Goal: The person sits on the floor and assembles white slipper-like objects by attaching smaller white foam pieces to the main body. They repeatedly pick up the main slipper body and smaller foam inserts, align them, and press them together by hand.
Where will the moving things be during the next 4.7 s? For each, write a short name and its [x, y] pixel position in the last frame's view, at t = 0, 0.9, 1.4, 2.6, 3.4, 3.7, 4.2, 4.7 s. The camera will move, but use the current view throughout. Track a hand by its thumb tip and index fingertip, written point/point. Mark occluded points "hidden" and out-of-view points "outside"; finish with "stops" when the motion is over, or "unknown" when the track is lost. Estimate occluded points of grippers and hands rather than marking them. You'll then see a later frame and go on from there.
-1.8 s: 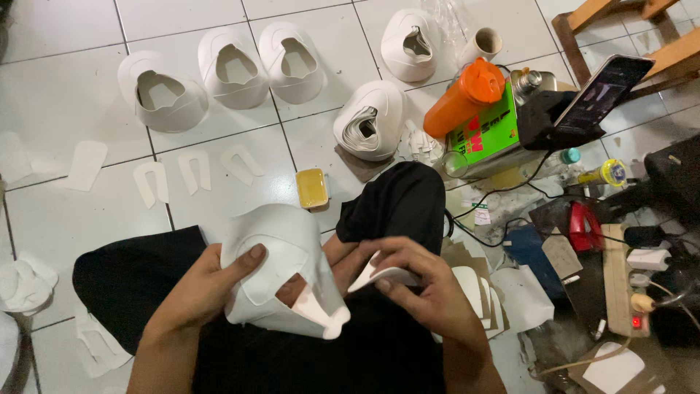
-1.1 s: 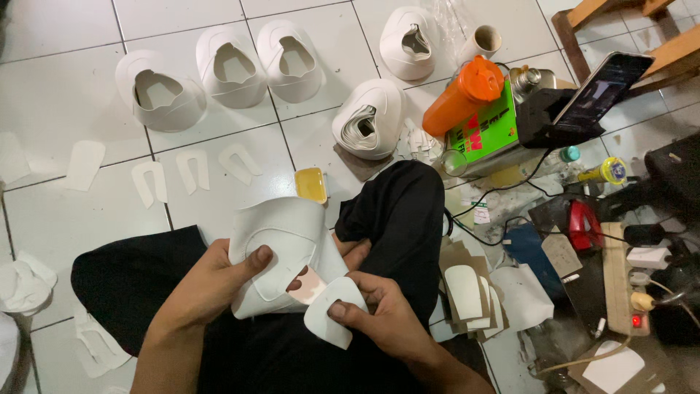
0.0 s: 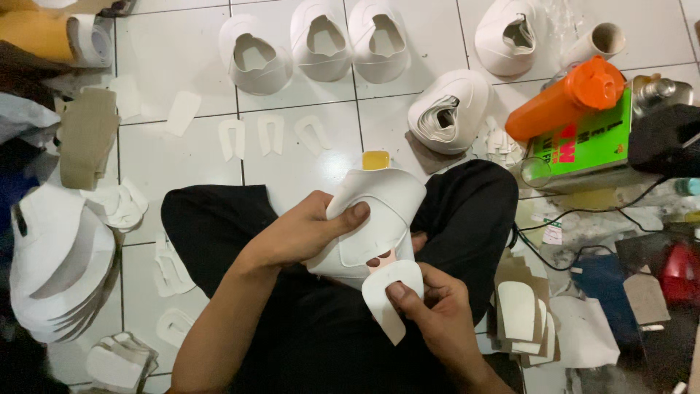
white shoe upper: [369, 228] [373, 235] [374, 238] [385, 240] [378, 248] [380, 247] [370, 252] [368, 268]
white U-shaped foam piece: [390, 293] [389, 293] [389, 293] [403, 275] [396, 275] [401, 278] [386, 290] [382, 299]
left hand: [366, 214]/[358, 243] [376, 233]/[376, 263] [378, 239]/[345, 267] [367, 288]/[372, 271] [371, 285]/[370, 281] [368, 305]/[376, 276] [369, 304]/[374, 289] [371, 312]/[372, 288]
right hand: [392, 293]/[384, 277] [391, 290]/[402, 305] [392, 288]/[405, 307] [399, 291]/[403, 285] [405, 287]/[406, 285] [403, 290]/[417, 289] [394, 305]/[405, 303] [399, 308]/[413, 304]

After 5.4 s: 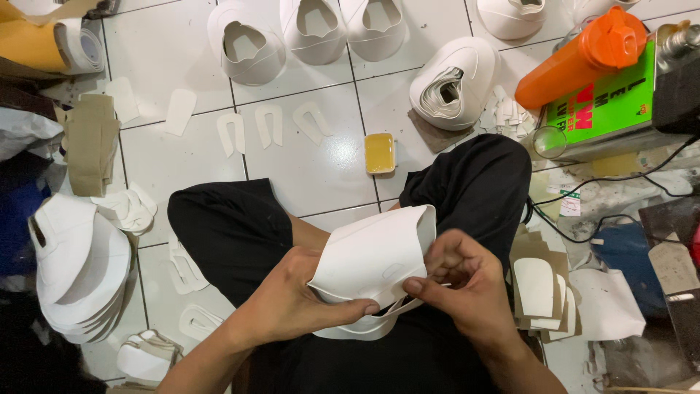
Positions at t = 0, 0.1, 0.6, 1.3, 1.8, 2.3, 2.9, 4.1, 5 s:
white shoe upper: [370, 263] [370, 263] [366, 264] [373, 257] [371, 270] [354, 281] [371, 242] [367, 251] [336, 213]
white U-shaped foam piece: [385, 298] [385, 296] [393, 288] [391, 267] [390, 269] [373, 275] [392, 263] [391, 270] [375, 249]
left hand: [376, 316]/[363, 300] [374, 314]/[364, 297] [374, 301]/[369, 261] [389, 287]/[382, 265] [396, 285]/[387, 264] [370, 270]/[370, 253] [375, 269]/[370, 246] [369, 287]/[376, 256] [343, 244]/[357, 233]
right hand: [407, 292]/[434, 273] [406, 288]/[418, 246] [422, 254]/[415, 253] [384, 269]/[397, 240] [374, 263]/[397, 223] [383, 318]/[387, 289] [385, 286]/[387, 286] [401, 250]/[418, 266] [370, 270]/[377, 229]

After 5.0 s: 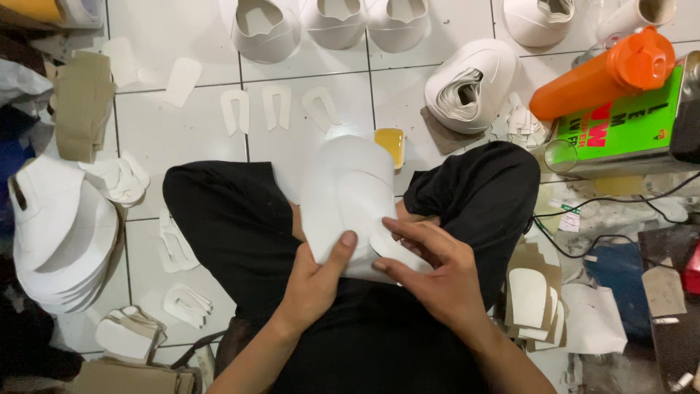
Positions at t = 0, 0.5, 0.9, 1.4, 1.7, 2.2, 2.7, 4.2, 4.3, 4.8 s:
white shoe upper: [348, 208] [351, 215] [348, 215] [357, 221] [351, 224] [352, 228] [347, 223] [333, 209] [334, 211] [327, 207]
white U-shaped foam piece: [385, 250] [376, 256] [370, 262] [381, 270] [387, 266] [378, 269] [380, 265] [369, 241] [370, 241] [367, 236]
left hand: [352, 242]/[366, 230] [349, 245]/[371, 242] [355, 257]/[367, 274] [378, 248]/[352, 264] [382, 243]/[367, 232] [368, 241]/[360, 235] [376, 253]/[351, 233] [362, 225]/[342, 210] [359, 226]/[340, 210] [355, 227]/[338, 210]
right hand: [378, 272]/[389, 229] [386, 271]/[383, 249] [383, 282]/[381, 256] [385, 260]/[390, 252] [379, 246]/[385, 236] [374, 256]/[379, 245] [377, 254]/[380, 243] [381, 249]/[384, 238] [381, 251]/[384, 238] [382, 256]/[389, 238]

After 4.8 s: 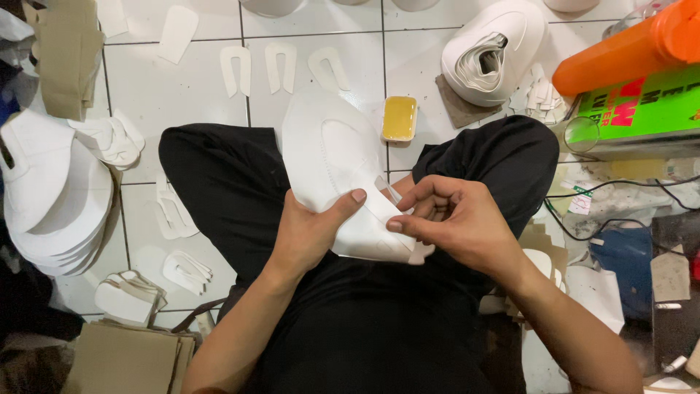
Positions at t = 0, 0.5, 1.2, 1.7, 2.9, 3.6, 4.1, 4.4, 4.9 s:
white shoe upper: [339, 177] [322, 172] [353, 195] [361, 205] [390, 219] [395, 214] [393, 209] [384, 217] [386, 214]
white U-shaped foam piece: [381, 210] [369, 208] [370, 213] [380, 200] [369, 231] [384, 213] [384, 244] [383, 249] [390, 247]
left hand: [370, 200]/[350, 182] [355, 190]/[337, 167] [372, 230]/[369, 194] [341, 223]/[361, 184] [380, 201]/[376, 212] [313, 281]/[336, 241] [363, 257]/[367, 216] [388, 235]/[375, 217] [398, 237]/[387, 207]
right hand: [396, 231]/[403, 213] [391, 243]/[398, 231] [372, 217]/[376, 226] [409, 226]/[447, 129] [379, 250]/[392, 235] [434, 228]/[425, 225] [426, 256]/[425, 207] [391, 229]/[403, 223] [388, 244]/[396, 219]

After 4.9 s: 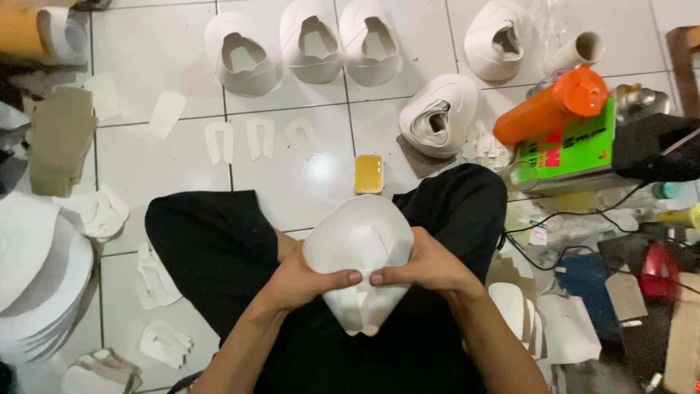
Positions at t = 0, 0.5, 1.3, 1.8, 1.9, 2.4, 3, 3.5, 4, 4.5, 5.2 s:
white shoe upper: [361, 260] [351, 253] [526, 5] [498, 37] stops
white U-shaped foam piece: [363, 289] [365, 234] hidden hidden hidden hidden hidden hidden hidden hidden hidden
white shoe upper: [243, 55] [243, 55] [243, 55] [243, 55] [243, 55] [201, 110] [275, 288] [278, 285] [284, 284] stops
white U-shaped foam piece: [220, 140] [220, 140] [220, 140] [220, 140] [220, 140] [220, 140] [220, 140] [220, 136] [175, 137] [349, 235] [346, 256]
left hand: [368, 278]/[358, 253] [336, 250]/[355, 229] [294, 225]/[303, 219] [242, 126]/[238, 116] [250, 102]/[231, 77] [187, 144]/[194, 130] [230, 141]/[211, 135] [227, 166]/[223, 161] [171, 152]/[175, 149] [329, 283]/[332, 284] [325, 267]/[328, 259]
right hand: [361, 286]/[367, 263] [427, 217]/[432, 185] outside [489, 41]/[510, 34] [485, 39]/[499, 36] [394, 210]/[392, 206] [287, 267]/[303, 237] [300, 262]/[304, 249] [325, 237]/[322, 231] [359, 234]/[334, 223] [338, 307]/[332, 270]

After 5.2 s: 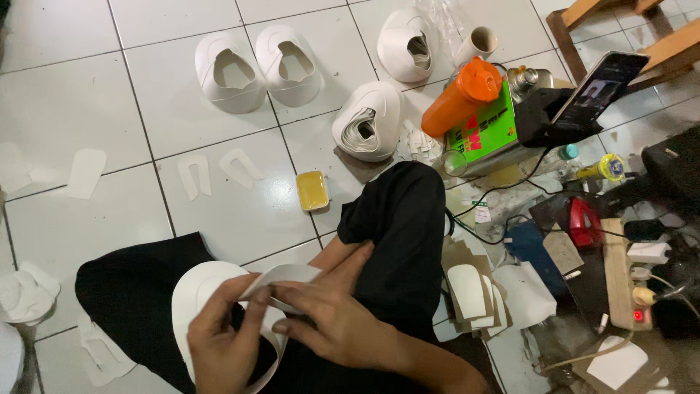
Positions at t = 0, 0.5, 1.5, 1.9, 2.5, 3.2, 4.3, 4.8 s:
white shoe upper: [226, 323] [226, 323] [264, 288] [305, 293] [318, 271] [289, 248] [304, 250] [312, 258]
white U-shaped foam piece: [280, 280] [295, 310] [350, 271] [356, 279] [362, 264] [367, 295] [336, 312] [335, 311]
left hand: [264, 296]/[266, 287] [287, 329]/[299, 318] [243, 275]/[251, 259] [283, 260]/[283, 233] [322, 270]/[297, 229] [284, 247]/[285, 269] [312, 250]/[304, 274] [321, 264]/[301, 284]
right hand: [280, 334]/[269, 298] [301, 318]/[295, 306] [356, 265]/[351, 254] [364, 288]/[360, 283] [365, 260]/[365, 259] [369, 296]/[370, 293] [342, 304]/[334, 307] [343, 304]/[340, 314]

